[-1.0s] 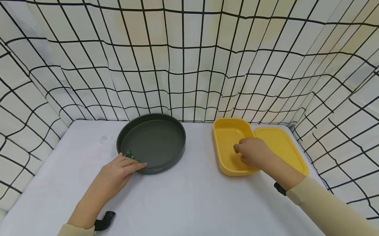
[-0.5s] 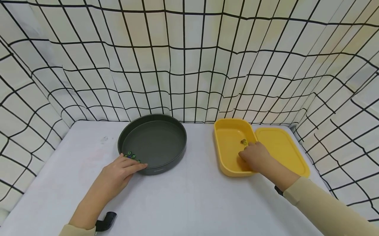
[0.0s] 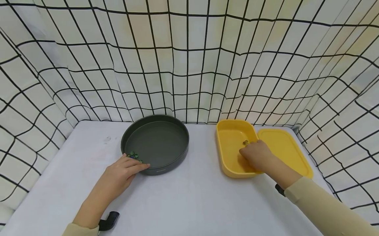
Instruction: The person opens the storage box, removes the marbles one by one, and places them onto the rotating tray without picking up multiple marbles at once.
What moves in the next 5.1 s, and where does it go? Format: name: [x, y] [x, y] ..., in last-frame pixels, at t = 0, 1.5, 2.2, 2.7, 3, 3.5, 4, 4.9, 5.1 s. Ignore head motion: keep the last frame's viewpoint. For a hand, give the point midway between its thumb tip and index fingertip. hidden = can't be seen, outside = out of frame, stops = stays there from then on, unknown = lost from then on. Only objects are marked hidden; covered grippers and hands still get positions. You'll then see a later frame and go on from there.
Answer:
green glass marble: hidden [184, 132] [177, 137] [169, 146] [165, 152] [163, 157] hidden hidden hidden
right hand: [240, 156] [176, 131] [169, 138] [162, 146] [157, 152] [155, 156] [155, 157] [178, 135] [195, 132]

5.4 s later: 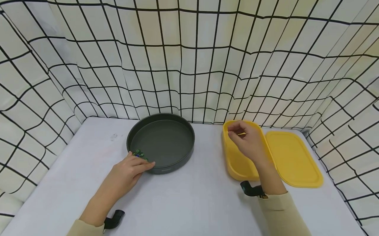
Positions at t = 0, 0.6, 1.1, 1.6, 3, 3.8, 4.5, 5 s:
pale yellowish glass marble: hidden hidden hidden hidden [227, 146] [193, 152] [174, 147] [170, 154]
right hand: [221, 131] [244, 138] [243, 147] [241, 146] [220, 142] [187, 149] [168, 144] [160, 151]

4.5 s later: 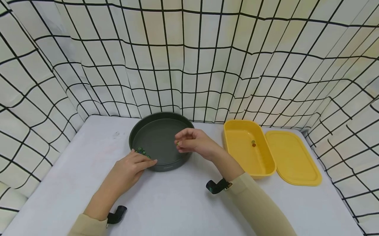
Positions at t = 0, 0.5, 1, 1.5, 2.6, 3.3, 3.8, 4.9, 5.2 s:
pale yellowish glass marble: [177, 145] [172, 152] [167, 159] hidden hidden hidden hidden hidden hidden
reddish-brown glass marble: [254, 145] [254, 145] [254, 145] [254, 145] hidden hidden hidden [245, 132] [235, 134]
right hand: [170, 142] [163, 149] [160, 155] [166, 153] [235, 145] [241, 149] [241, 146] [236, 131] [228, 130]

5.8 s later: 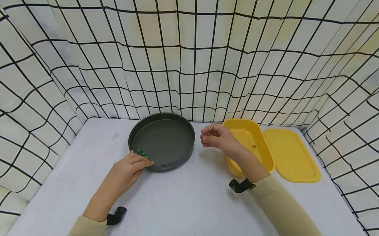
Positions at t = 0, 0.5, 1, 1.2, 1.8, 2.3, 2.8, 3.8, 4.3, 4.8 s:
reddish-brown glass marble: [202, 141] [185, 144] [174, 148] [172, 150] [168, 155] [166, 159] hidden hidden hidden hidden
right hand: [195, 136] [178, 139] [167, 143] [164, 144] [159, 153] [159, 156] [172, 148] [229, 143] [239, 149] unknown

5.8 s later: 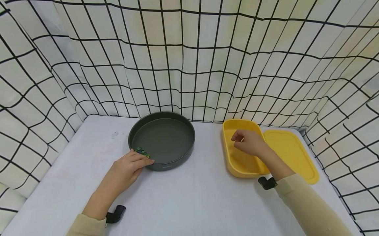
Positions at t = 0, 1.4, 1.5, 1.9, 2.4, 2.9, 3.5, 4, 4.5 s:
green glass marble: hidden [209, 146] [207, 146] [194, 145] [184, 145] [178, 147] [173, 149] hidden hidden
right hand: [227, 143] [200, 139] [197, 139] [187, 141] [177, 143] [170, 144] [166, 147] [160, 152] [159, 157]

